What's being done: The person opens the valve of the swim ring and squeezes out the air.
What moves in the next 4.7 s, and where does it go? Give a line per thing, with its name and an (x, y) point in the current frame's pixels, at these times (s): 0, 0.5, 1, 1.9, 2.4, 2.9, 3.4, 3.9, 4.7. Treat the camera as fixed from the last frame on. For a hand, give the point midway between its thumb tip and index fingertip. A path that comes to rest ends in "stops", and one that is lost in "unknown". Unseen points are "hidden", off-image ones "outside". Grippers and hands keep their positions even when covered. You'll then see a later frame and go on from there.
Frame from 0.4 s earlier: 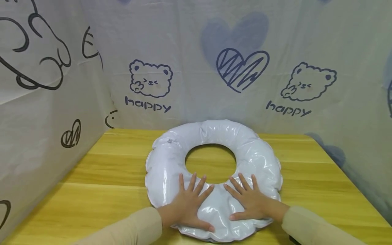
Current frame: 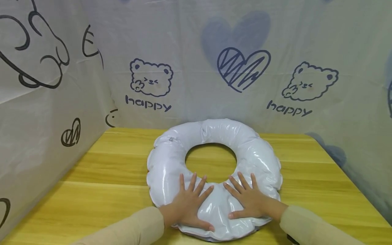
right hand: (224, 194) (223, 194) (222, 194) (223, 194) (223, 203) (217, 204) (229, 189) (229, 194) (227, 198)

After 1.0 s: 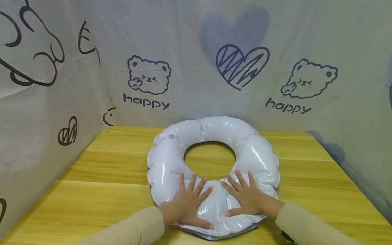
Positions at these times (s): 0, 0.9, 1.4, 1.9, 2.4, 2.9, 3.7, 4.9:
left hand: (211, 202) (206, 203) (190, 197) (175, 182) (195, 182) (211, 196) (212, 200) (214, 200)
right hand: (221, 193) (222, 192) (222, 201) (216, 202) (227, 188) (228, 192) (226, 196) unknown

